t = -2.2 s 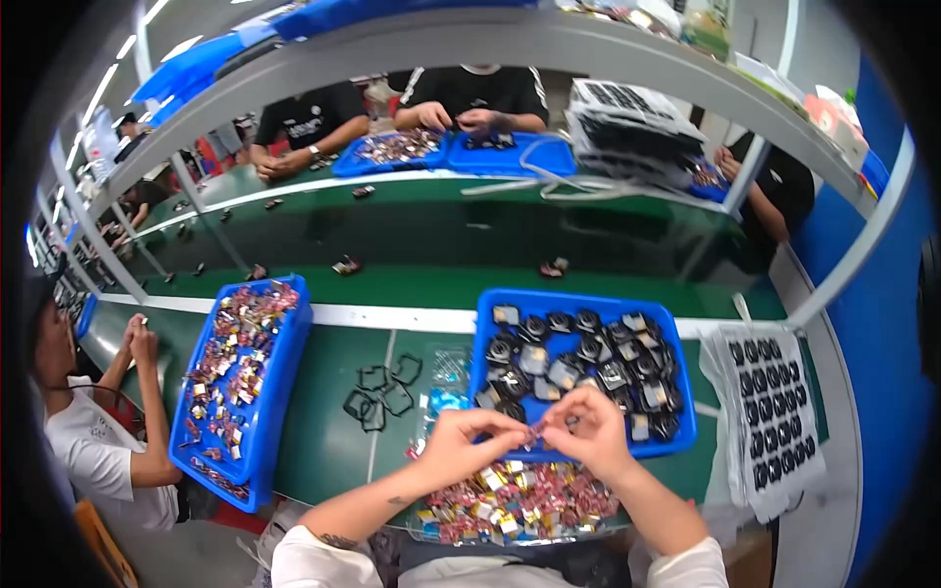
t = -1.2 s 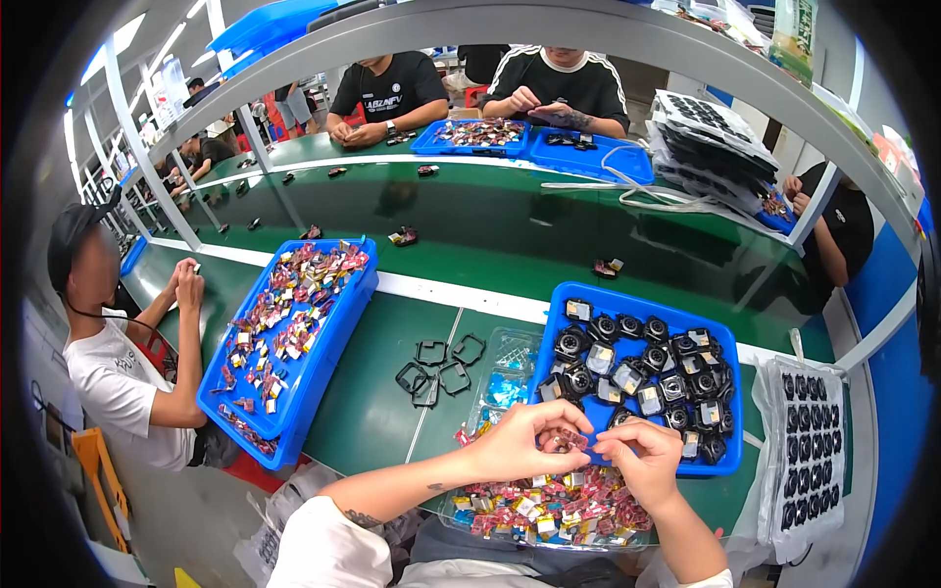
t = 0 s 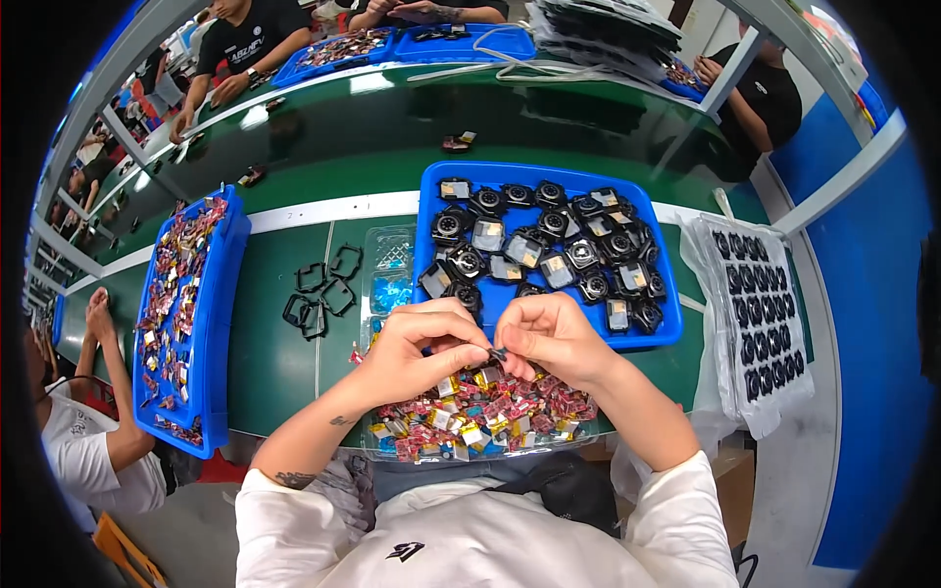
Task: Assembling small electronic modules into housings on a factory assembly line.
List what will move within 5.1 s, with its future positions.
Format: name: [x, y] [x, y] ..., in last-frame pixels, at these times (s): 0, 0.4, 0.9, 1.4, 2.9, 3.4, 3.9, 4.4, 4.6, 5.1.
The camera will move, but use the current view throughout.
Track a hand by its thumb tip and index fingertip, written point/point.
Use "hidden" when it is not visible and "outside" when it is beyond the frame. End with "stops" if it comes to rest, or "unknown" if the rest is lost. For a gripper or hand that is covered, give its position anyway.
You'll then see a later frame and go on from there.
red circuit board with battery: [488, 354] [434, 338] [369, 176] [385, 182] [456, 172] [479, 160] [458, 154] [560, 148] [550, 147] [484, 142]
black watch housing: hidden hidden [536, 231] [472, 190] [486, 158] [516, 150] [499, 143] [571, 143] [540, 142] [489, 143]
left hand: [484, 356]/[484, 347] [466, 296]/[466, 292] [434, 166]/[432, 168] [451, 194]/[443, 198] [469, 158]/[464, 158] [486, 174]/[486, 168] [459, 154]/[435, 160] [330, 50]/[343, 67] [307, 52]/[320, 80] [440, 132]/[432, 150]
right hand: [503, 331]/[502, 348] [506, 373]/[496, 352] [526, 244]/[529, 229] [484, 186]/[465, 157] [509, 145]/[487, 125] [512, 141]/[503, 114] [511, 141]/[506, 111] [564, 136]/[564, 131] [538, 138]/[543, 132] [470, 347]/[477, 326]

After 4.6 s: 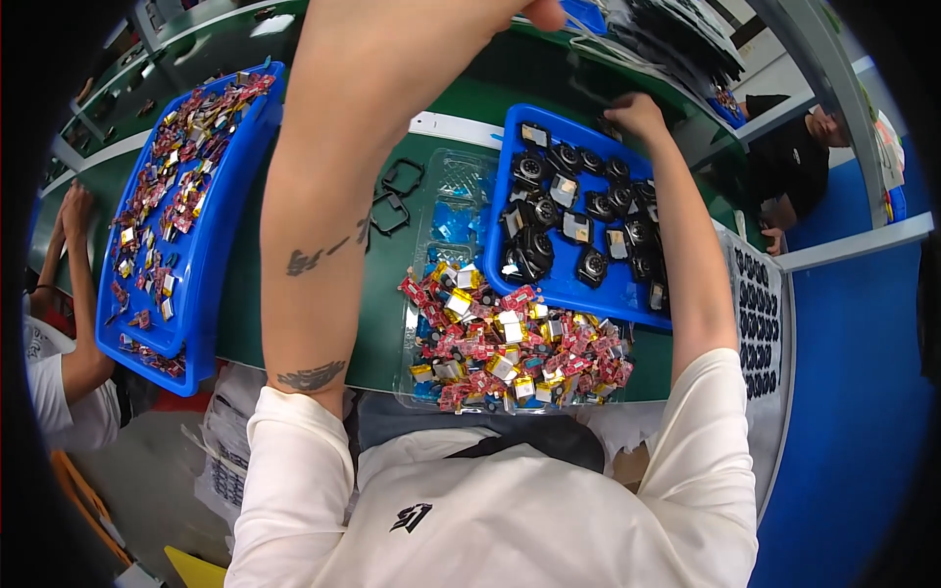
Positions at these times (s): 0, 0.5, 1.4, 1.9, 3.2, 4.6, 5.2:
red circuit board with battery: [632, 127] [661, 115] stops
black watch housing: [613, 118] [669, 119] stops
red circuit board with battery: hidden [528, 285] [637, 168] [636, 158] [625, 110] [589, 118] [594, 127]
black watch housing: [576, 228] [576, 228] [576, 228] [576, 228] [588, 227] [607, 140] [616, 147]
left hand: outside [649, 92]/[622, 99] [657, 173]/[650, 162] [664, 172]/[652, 170] [662, 134]/[654, 135] [625, 129]/[610, 123] [621, 132]/[614, 121]
right hand: [608, 113]/[613, 109] [552, 291]/[560, 272] [670, 166]/[675, 165] [696, 173]/[696, 166] [612, 225]/[615, 220] [636, 147]/[623, 115] [643, 142]/[636, 128]

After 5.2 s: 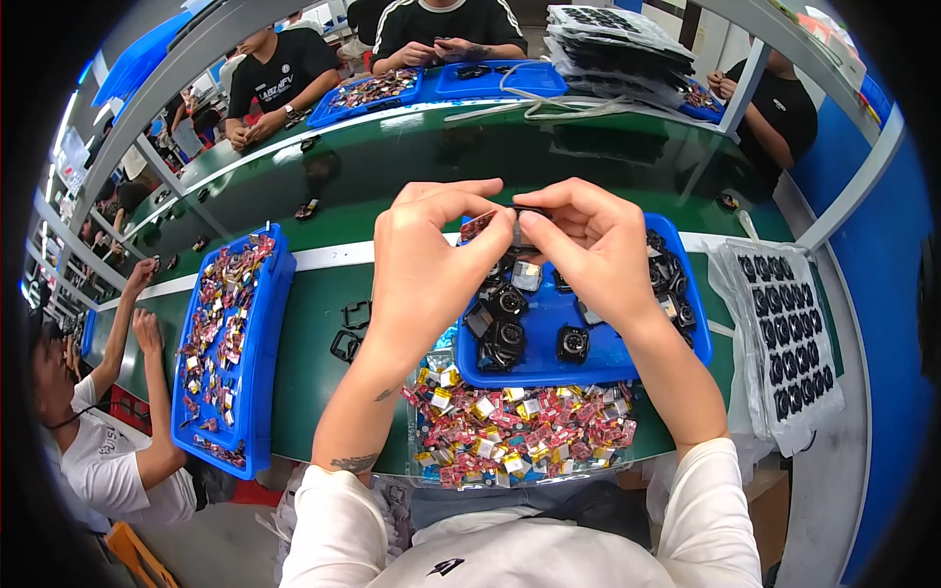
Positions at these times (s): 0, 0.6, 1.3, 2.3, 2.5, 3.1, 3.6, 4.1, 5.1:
red circuit board with battery: [479, 226] [495, 224] [534, 218] hidden hidden hidden hidden hidden [646, 189]
black watch housing: [525, 226] [535, 214] [548, 212] [575, 171] hidden hidden hidden hidden [644, 190]
red circuit board with battery: hidden hidden hidden hidden hidden [509, 423] [510, 363] [554, 235] [542, 218]
left hand: [503, 219]/[498, 210] [502, 219]/[499, 206] [518, 214]/[484, 212] [396, 156]/[404, 159] [410, 145]/[436, 164] [485, 185]/[495, 198] [530, 245]/[529, 237] [527, 238]/[530, 226] [518, 231]/[516, 203]
right hand: [530, 217]/[521, 206] [537, 208]/[531, 192] [547, 219]/[554, 195] [575, 185]/[586, 187] [536, 225]/[526, 206] [512, 424]/[509, 413] [530, 362]/[541, 347] [556, 245]/[580, 219] [561, 233]/[552, 208]

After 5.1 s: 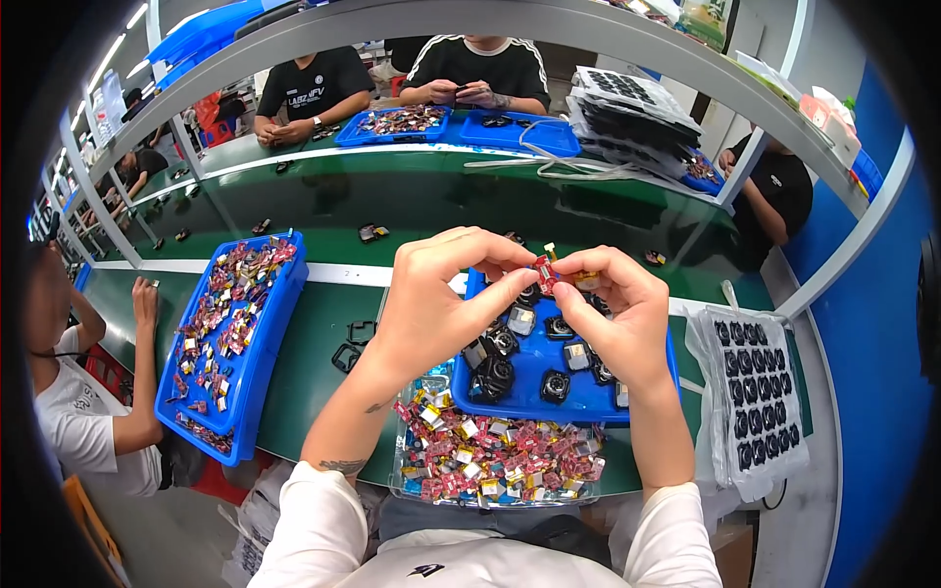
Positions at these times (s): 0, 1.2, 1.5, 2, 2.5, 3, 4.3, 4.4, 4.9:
red circuit board with battery: [548, 273] [517, 284] [504, 287] [497, 277] [513, 289] [497, 280] [475, 267] [476, 266] [484, 276]
black watch housing: hidden hidden hidden hidden hidden hidden [519, 310] [525, 304] [542, 280]
left hand: [528, 281]/[529, 258] [518, 285]/[521, 272] [527, 295]/[525, 286] [531, 286]/[525, 285] [547, 300]/[544, 303] [539, 282]/[533, 285] [520, 277]/[518, 277] stops
right hand: [562, 288]/[558, 266] [558, 284]/[546, 280] [546, 301]/[549, 289] [556, 281]/[553, 281] [555, 277]/[548, 290] [569, 285]/[564, 285] [520, 337]/[499, 297] [523, 328]/[503, 288] [535, 288]/[530, 247]

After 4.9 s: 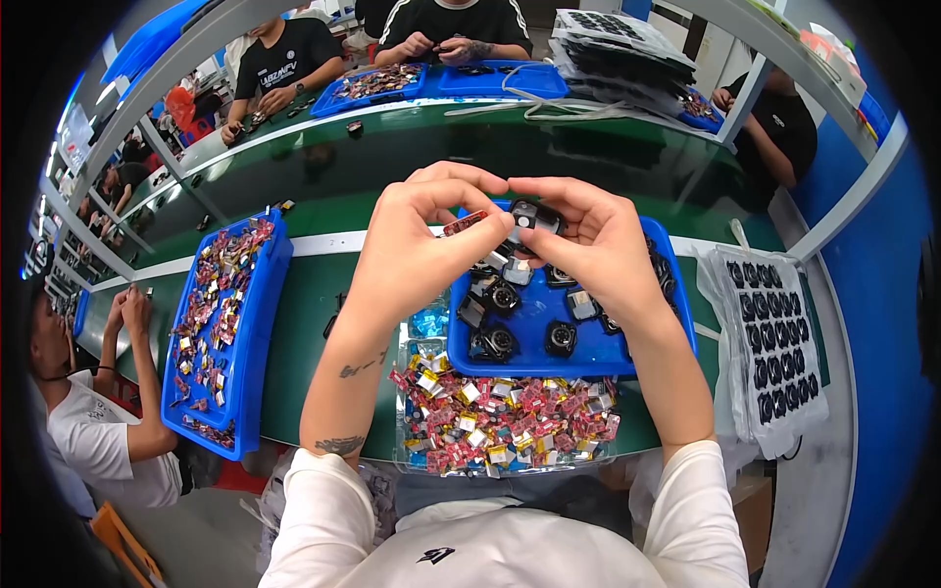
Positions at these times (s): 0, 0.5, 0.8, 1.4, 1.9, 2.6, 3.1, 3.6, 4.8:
red circuit board with battery: [465, 223] [478, 231] [483, 225] [505, 230] [544, 217] [545, 196] [622, 183] hidden hidden
black watch housing: [532, 222] [528, 231] [531, 225] [536, 218] [563, 212] [554, 190] [626, 179] hidden hidden
left hand: [504, 223]/[501, 223] [507, 229]/[505, 223] [504, 225]/[501, 220] [524, 228]/[522, 214] [532, 229]/[530, 224] [435, 152]/[433, 167] [294, 120]/[324, 142] [325, 105]/[348, 146] [485, 225]/[490, 205]
right hand: [525, 232]/[515, 187] [520, 240]/[510, 207] [524, 235]/[509, 201] [549, 217]/[528, 197] [560, 205]/[555, 182] [551, 178]/[547, 164] [626, 173]/[625, 174] [617, 184]/[619, 176] [536, 210]/[548, 195]

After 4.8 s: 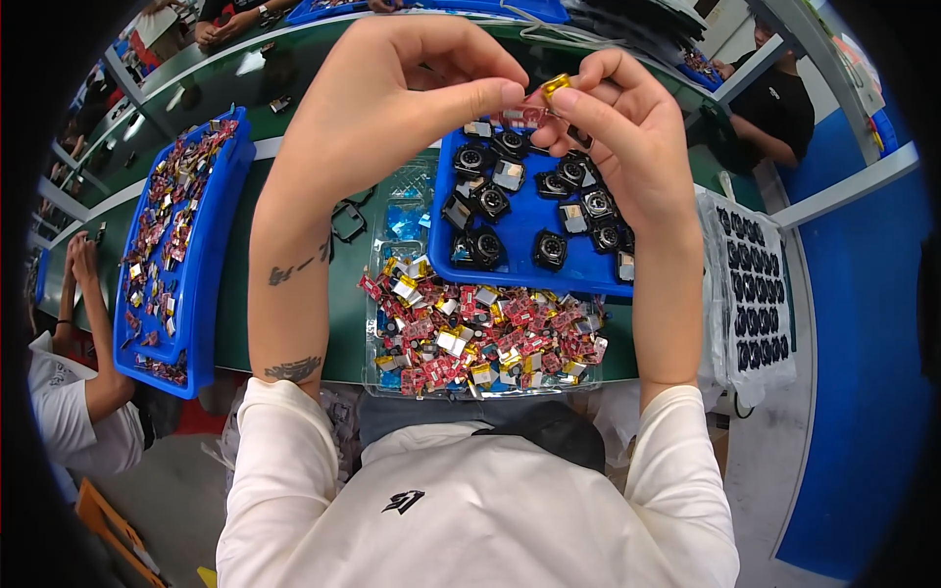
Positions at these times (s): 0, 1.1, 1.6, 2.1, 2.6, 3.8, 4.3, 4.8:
red circuit board with battery: [532, 109] [560, 94] [579, 78] [569, 81] [621, 72] hidden hidden hidden
red circuit board with battery: hidden hidden [407, 300] [398, 297] [367, 185] [554, 115] [481, 117] [485, 141]
left hand: [507, 102]/[511, 84] [529, 86]/[510, 69] [398, 318]/[404, 284] [383, 313]/[390, 288] [349, 201]/[335, 188] [512, 131]/[548, 105] [489, 126]/[500, 105] [525, 148]/[518, 150]
right hand: [566, 96]/[576, 86] [571, 101]/[582, 78] [600, 82]/[615, 73] [597, 93]/[606, 76] [638, 81]/[647, 74] [581, 89]/[558, 91] [548, 116]/[540, 119] [555, 141]/[549, 148]

